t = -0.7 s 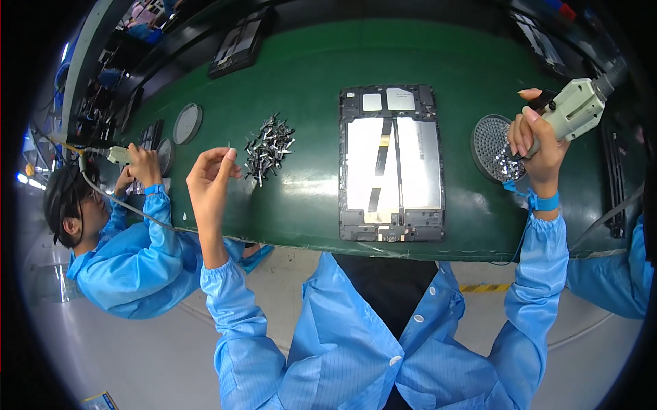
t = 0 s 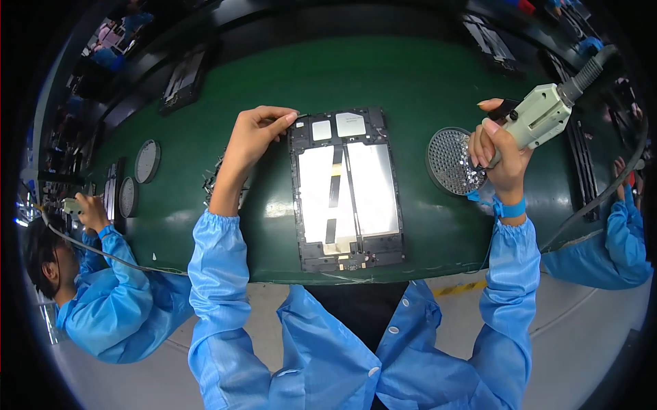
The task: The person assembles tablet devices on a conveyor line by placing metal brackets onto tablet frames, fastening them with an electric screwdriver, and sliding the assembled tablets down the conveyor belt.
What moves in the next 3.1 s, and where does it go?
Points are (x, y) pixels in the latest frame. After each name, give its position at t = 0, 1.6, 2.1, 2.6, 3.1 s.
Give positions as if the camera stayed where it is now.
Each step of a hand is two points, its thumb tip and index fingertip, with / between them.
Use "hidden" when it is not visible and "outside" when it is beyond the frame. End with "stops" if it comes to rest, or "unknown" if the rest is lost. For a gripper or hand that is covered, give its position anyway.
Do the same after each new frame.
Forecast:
white electric screwdriver: (532, 119) (355, 89) (354, 89) (343, 91) (337, 92)
open tablet frame: (345, 191) (369, 241) (364, 244) stops
small metal bracket: (301, 115) (338, 162) stops
left hand: (294, 116)/(295, 114) (329, 167)/(335, 164) stops
right hand: (489, 121)/(482, 103) (318, 107)/(301, 105) (322, 104)/(301, 104) (308, 108)/(298, 105) (304, 103)/(309, 129)

